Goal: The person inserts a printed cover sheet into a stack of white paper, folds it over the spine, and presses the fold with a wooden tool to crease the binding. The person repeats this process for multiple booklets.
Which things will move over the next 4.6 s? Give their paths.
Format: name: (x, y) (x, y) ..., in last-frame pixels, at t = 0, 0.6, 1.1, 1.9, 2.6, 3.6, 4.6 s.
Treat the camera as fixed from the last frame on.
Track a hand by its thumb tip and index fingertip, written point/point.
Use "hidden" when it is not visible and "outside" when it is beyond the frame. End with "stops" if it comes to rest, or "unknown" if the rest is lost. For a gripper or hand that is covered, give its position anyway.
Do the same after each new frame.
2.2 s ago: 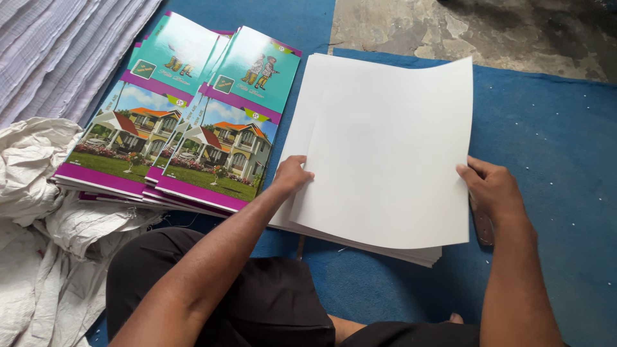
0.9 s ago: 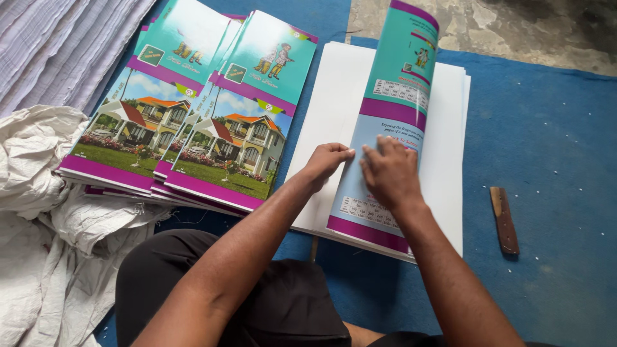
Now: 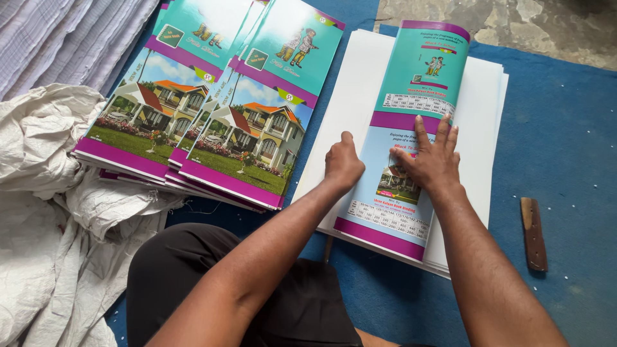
flat brown wooden creasing tool: (533, 234) (533, 234) (533, 234) (533, 234) (533, 234) (533, 234) (446, 174)
left hand: (354, 160)/(347, 142) (353, 158)/(350, 145) (351, 158)/(354, 143) (369, 164)/(372, 160) (387, 164)/(390, 141) (377, 176)/(390, 142) (379, 175)/(390, 142)
right hand: (391, 152)/(418, 119) (388, 154)/(415, 122) (387, 154)/(415, 122) (396, 146)/(415, 122) (402, 144)/(426, 122) (525, 212)/(556, 218) (455, 184)/(440, 166)

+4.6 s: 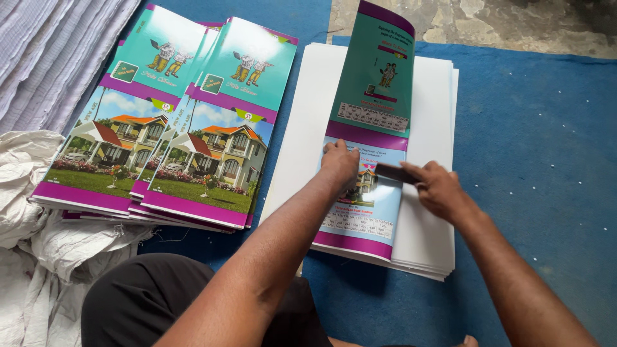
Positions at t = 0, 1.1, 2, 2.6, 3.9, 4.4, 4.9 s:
printed teal and purple cover sheet: (367, 138) (366, 149) (359, 143) (362, 145) (365, 146) (369, 149) (369, 154)
flat brown wooden creasing tool: (405, 175) (407, 108) (412, 75) (407, 101) (400, 227) (404, 249) (435, 238)
left hand: (346, 181)/(354, 148) (351, 174)/(351, 150) (336, 191)/(346, 148) (344, 170)/(351, 142) (339, 193)/(353, 148) (348, 179)/(350, 164) (394, 218)/(373, 181)
right hand: (418, 184)/(403, 167) (420, 123)/(411, 101) (416, 89)/(420, 67) (414, 111)/(411, 93) (412, 231)/(388, 217) (423, 248)/(392, 240) (444, 245)/(427, 229)

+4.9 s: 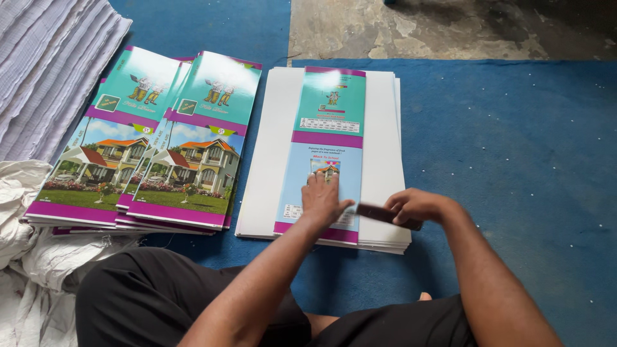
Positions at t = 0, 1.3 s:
printed teal and purple cover sheet: (326, 150) (304, 109)
flat brown wooden creasing tool: (388, 216) (468, 210)
left hand: (353, 204)/(332, 174) (307, 161)/(298, 162)
right hand: (397, 223)/(384, 212) (413, 206)/(426, 193)

